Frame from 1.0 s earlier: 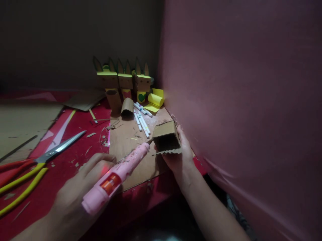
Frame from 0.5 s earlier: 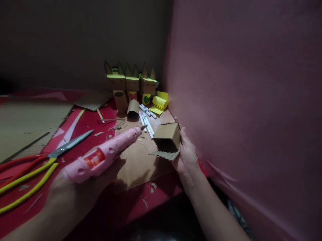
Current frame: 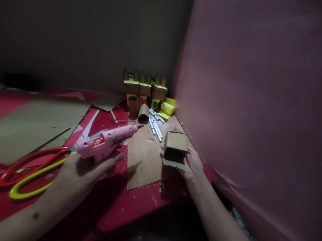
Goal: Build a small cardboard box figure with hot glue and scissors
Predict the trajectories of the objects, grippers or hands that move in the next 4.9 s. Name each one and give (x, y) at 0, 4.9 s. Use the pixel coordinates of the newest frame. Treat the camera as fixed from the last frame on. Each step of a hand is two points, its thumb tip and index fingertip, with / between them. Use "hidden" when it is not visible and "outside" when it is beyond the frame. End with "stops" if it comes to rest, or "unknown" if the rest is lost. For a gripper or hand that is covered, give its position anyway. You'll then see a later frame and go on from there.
right hand: (180, 133)/(171, 135) (98, 95)/(100, 92)

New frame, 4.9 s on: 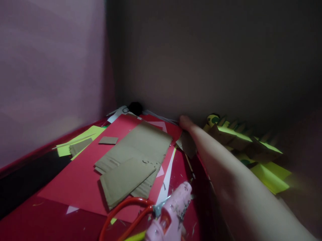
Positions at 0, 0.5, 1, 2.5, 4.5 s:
pink hot glue gun: hidden hidden (200, 235) outside hidden
long translucent glue stick: (164, 118) (179, 90) hidden hidden hidden
right hand: (174, 123)/(176, 120) (197, 84)/(196, 86) unknown

